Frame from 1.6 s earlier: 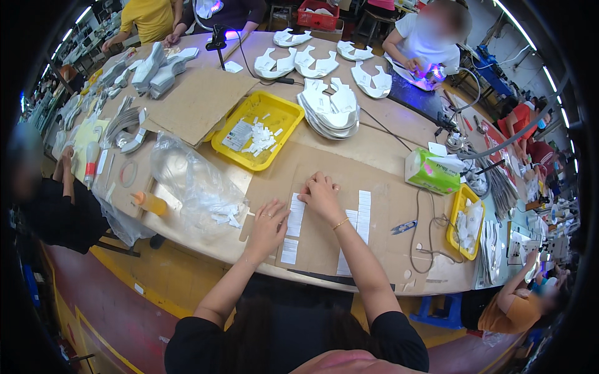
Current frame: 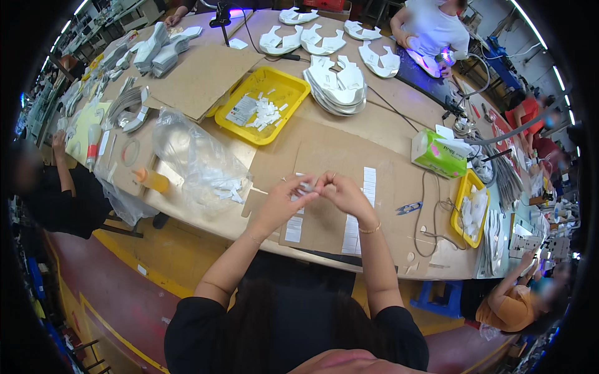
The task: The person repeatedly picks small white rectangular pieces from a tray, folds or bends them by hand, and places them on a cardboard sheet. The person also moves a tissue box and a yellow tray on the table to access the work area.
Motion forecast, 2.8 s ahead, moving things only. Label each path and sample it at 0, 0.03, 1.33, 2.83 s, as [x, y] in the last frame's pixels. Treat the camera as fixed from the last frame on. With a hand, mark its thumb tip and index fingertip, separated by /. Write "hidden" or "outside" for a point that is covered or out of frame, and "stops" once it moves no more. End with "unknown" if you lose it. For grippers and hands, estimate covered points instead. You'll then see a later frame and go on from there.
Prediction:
small white rectangular piece: [307, 187] [310, 190] [332, 205] [344, 256]
left hand: [309, 192]/[309, 179] [315, 197]/[316, 185] [327, 203]/[325, 190] [336, 258]/[344, 244]
right hand: [317, 185]/[321, 185] [317, 191]/[321, 190] [335, 207]/[333, 203] [335, 259]/[348, 256]

